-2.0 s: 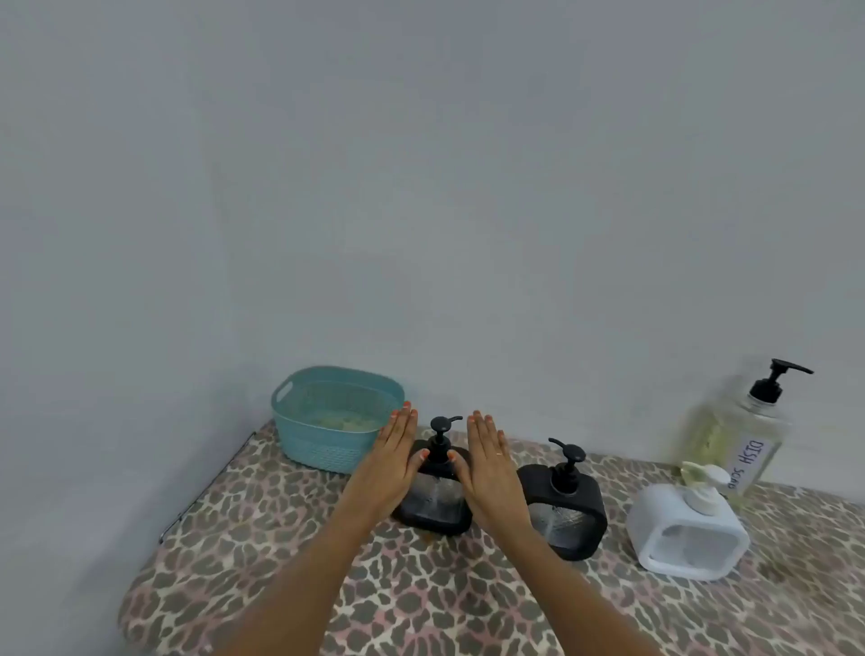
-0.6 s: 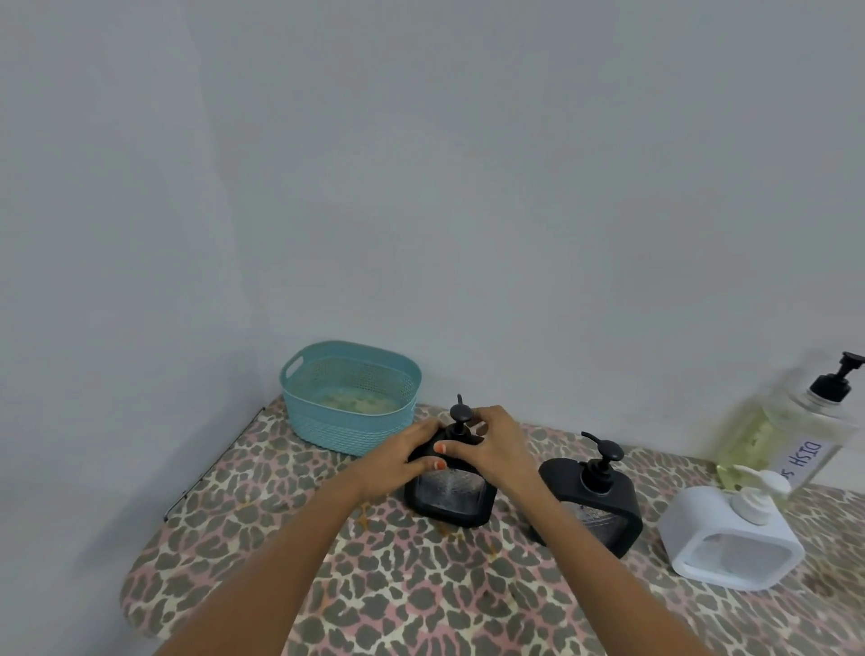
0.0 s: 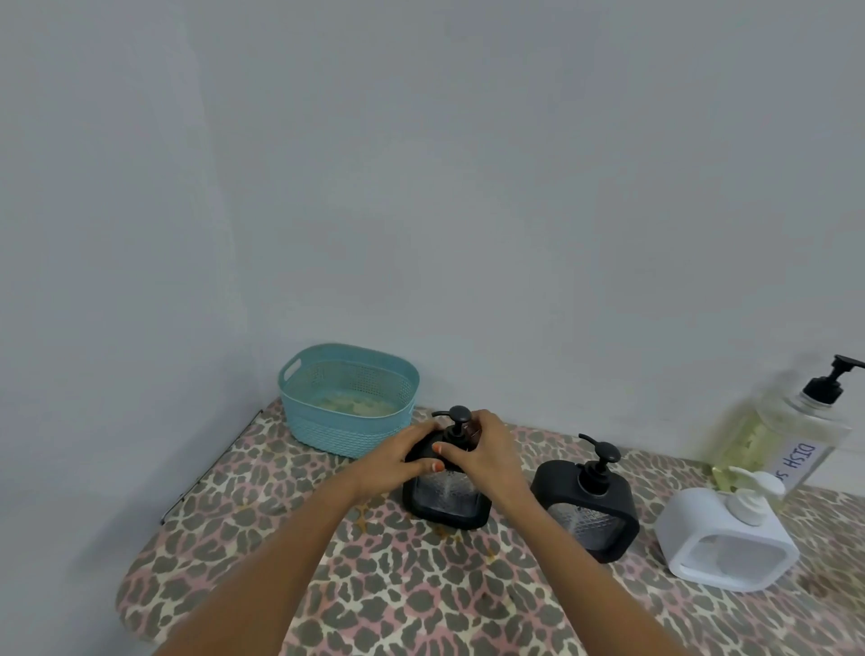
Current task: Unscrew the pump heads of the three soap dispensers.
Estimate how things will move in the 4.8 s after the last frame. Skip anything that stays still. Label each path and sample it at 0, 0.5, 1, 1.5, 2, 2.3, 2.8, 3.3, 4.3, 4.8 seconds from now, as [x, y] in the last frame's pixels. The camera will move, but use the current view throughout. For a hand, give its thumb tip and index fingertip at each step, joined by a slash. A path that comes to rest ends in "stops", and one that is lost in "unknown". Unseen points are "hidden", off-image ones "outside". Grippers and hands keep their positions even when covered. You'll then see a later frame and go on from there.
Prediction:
black dispenser pump head: [457, 429] [456, 429] [457, 430] [458, 425] [482, 362] [471, 446] [428, 573] [431, 569] hidden hidden
left hand: [444, 458]/[447, 419] [443, 460]/[445, 421] [443, 460]/[445, 422] [443, 460]/[443, 422] [448, 460]/[446, 426] [447, 460]/[446, 426] [445, 461]/[446, 428] [446, 457]/[442, 415] [576, 507]/[568, 455] [576, 504]/[568, 452]
right hand: [435, 440]/[459, 417] [435, 437]/[464, 420] [432, 436]/[465, 421] [442, 430]/[457, 411] [466, 362]/[484, 347] [455, 433]/[477, 430] [418, 545]/[436, 569] [425, 538]/[441, 563] [572, 466]/[588, 466] [583, 477]/[584, 460]

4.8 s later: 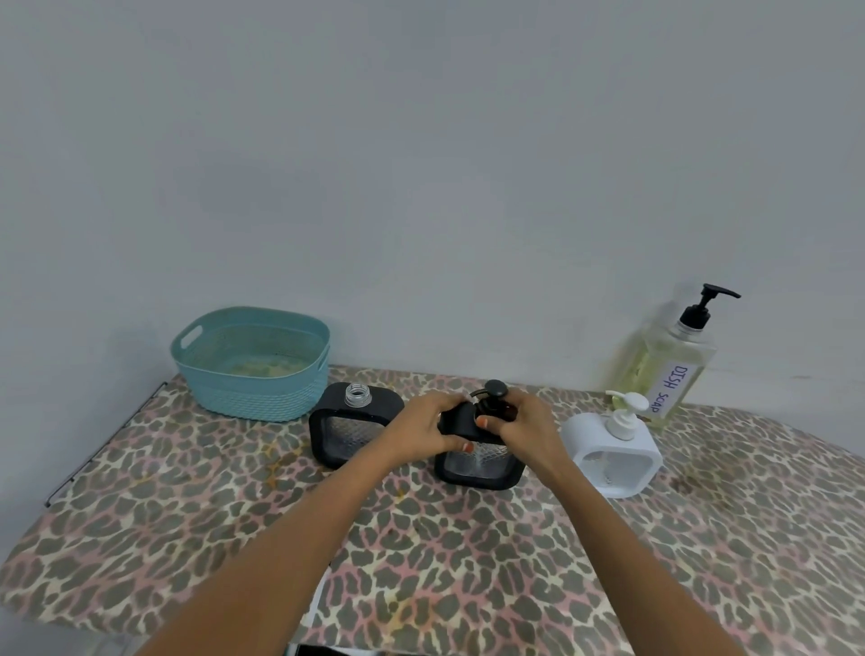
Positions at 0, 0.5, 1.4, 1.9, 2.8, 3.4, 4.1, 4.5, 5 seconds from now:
black dispenser pump head: [493, 404] [494, 407] [493, 407] [493, 406] [516, 384] [475, 532] stops
left hand: [474, 440]/[471, 393] [474, 443]/[471, 401] [473, 444]/[472, 401] [474, 443]/[471, 402] [474, 445]/[472, 404] [472, 444]/[464, 394] [482, 436]/[468, 373] [559, 412]/[556, 374] [601, 457]/[592, 426]
right hand: [480, 414]/[483, 399] [480, 421]/[485, 407] [468, 413]/[496, 394] [474, 415]/[494, 397] [506, 383]/[518, 363] [463, 517]/[478, 542] [474, 502]/[490, 515] [597, 437]/[605, 445] [600, 420]/[617, 423]

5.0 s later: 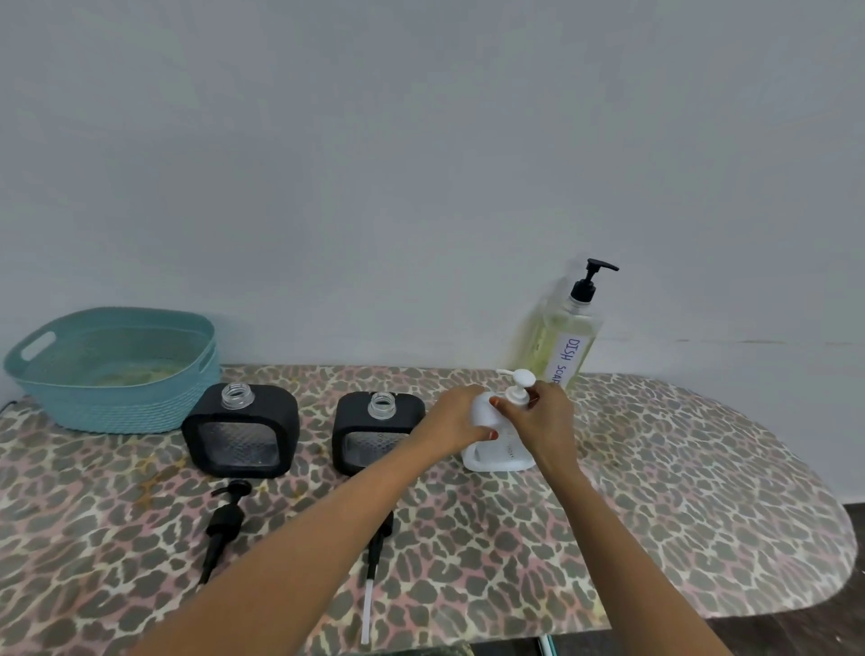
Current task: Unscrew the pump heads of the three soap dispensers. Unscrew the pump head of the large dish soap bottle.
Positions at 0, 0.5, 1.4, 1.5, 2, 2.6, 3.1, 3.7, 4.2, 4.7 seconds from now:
white dispenser pump head: [518, 394] [517, 393] [517, 393] [516, 393] [518, 392] [533, 362] [563, 368] [533, 509] [530, 507] [533, 532]
left hand: [496, 433]/[489, 404] [492, 433]/[486, 398] [493, 435]/[485, 395] [493, 433]/[485, 395] [493, 435]/[486, 397] [492, 435]/[488, 401] [492, 435]/[486, 397] [491, 435]/[490, 403] [511, 387]/[499, 389] [528, 344]/[513, 328]
right hand: [495, 397]/[513, 398] [503, 401]/[512, 378] [505, 402]/[523, 376] [506, 403]/[521, 375] [509, 404]/[521, 375] [522, 367]/[538, 345] [547, 369]/[564, 345] [514, 493]/[530, 493] [510, 488]/[528, 489] [586, 383]/[596, 386]

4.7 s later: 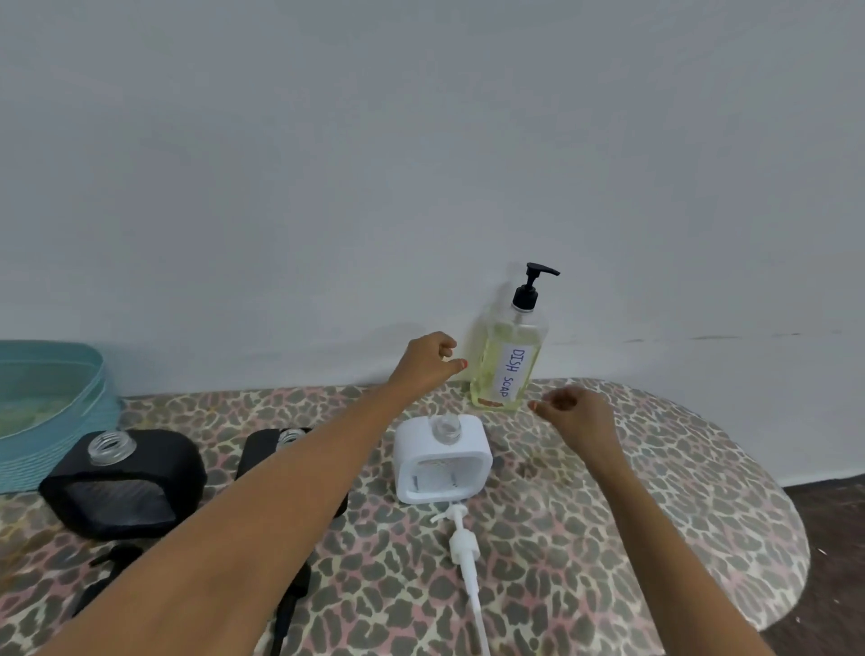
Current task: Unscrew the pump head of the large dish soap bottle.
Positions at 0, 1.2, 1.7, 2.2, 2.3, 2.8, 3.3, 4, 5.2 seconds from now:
large clear dish soap bottle: [507, 361] [533, 327] [422, 492] [388, 564] [387, 561] [373, 569] stops
black pump head with long clear tube: [526, 295] [562, 224] [464, 330] [422, 438] [421, 437] [409, 442] [417, 445] [411, 451] [417, 447]
left hand: [466, 359]/[453, 341] [541, 287]/[517, 240] [433, 439]/[411, 365] [394, 548]/[371, 459] [394, 543]/[369, 456] [403, 538]/[374, 442] [411, 532]/[389, 436] [411, 546]/[391, 441] [409, 541]/[389, 444]
right hand: [529, 401]/[541, 402] [512, 352]/[537, 311] [401, 510]/[435, 440] [377, 588]/[415, 503] [377, 589]/[415, 504] [372, 463]/[390, 416] [372, 473]/[390, 468] [374, 490]/[370, 441] [365, 471]/[403, 442]

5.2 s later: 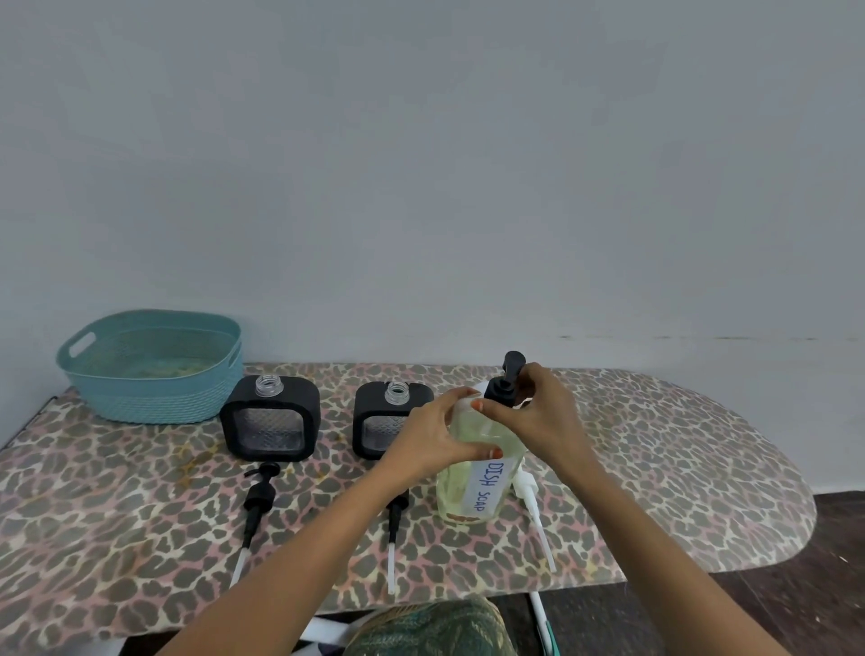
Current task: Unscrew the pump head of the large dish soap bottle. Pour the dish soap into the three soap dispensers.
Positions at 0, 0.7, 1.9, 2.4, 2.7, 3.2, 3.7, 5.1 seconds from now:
large clear dish soap bottle: [480, 463] [479, 463] [482, 463] [483, 461] [485, 462] [488, 458] [500, 456] [485, 458]
black pump head with long clear tube: [503, 390] [503, 385] [675, 296] [761, 308] [770, 435] [700, 508] [688, 510] [679, 513]
left hand: [501, 451]/[478, 389] [500, 453]/[477, 390] [499, 454]/[476, 389] [496, 453]/[472, 388] [502, 456]/[474, 387] [495, 458]/[480, 391] [516, 460]/[485, 394] [394, 392]/[381, 341]
right hand: [472, 398]/[497, 381] [488, 397]/[501, 363] [655, 294]/[664, 278] [769, 291]/[755, 284] [766, 421]/[761, 421] [700, 494]/[695, 511] [690, 494]/[696, 524] [468, 479]/[475, 436]

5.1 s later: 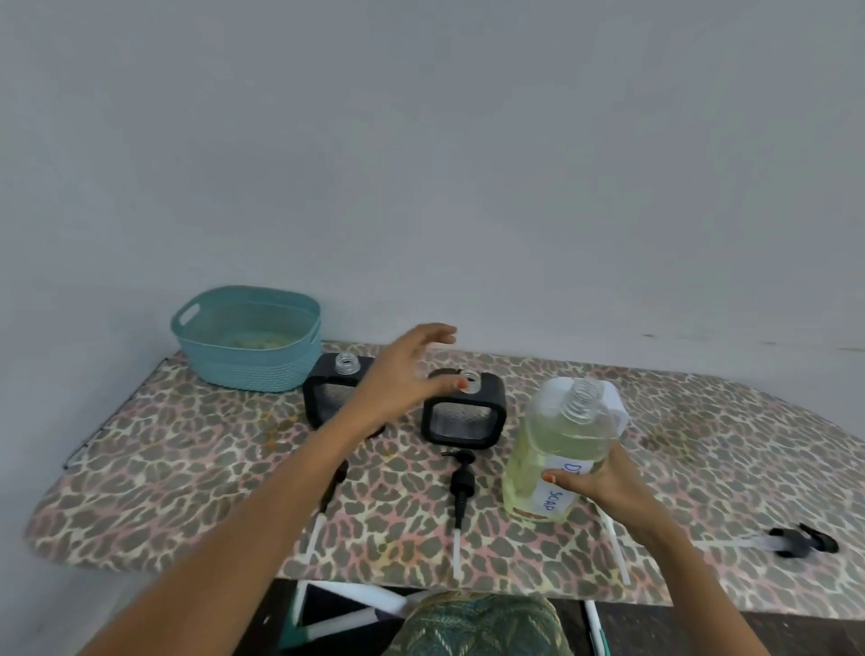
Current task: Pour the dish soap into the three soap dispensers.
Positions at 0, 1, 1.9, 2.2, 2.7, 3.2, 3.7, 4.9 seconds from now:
black square soap dispenser: [338, 391] [346, 392] [353, 447] [358, 474] [339, 493] [337, 488] [342, 487] [347, 488]
large clear dish soap bottle: [558, 457] [553, 449] [548, 458] [531, 433] [461, 418] [455, 410] [466, 408] [475, 395]
left hand: [471, 381]/[459, 329] [349, 399]/[325, 365] [357, 457]/[338, 392] [358, 490]/[352, 411] [347, 490]/[354, 422] [343, 476]/[362, 421] [350, 475]/[365, 423] [355, 479]/[365, 423]
right hand: [539, 477]/[548, 434] [540, 488]/[542, 437] [514, 464]/[564, 414] [494, 452]/[543, 404] [436, 449]/[472, 379] [438, 427]/[458, 372] [448, 422]/[462, 374] [465, 404]/[465, 361]

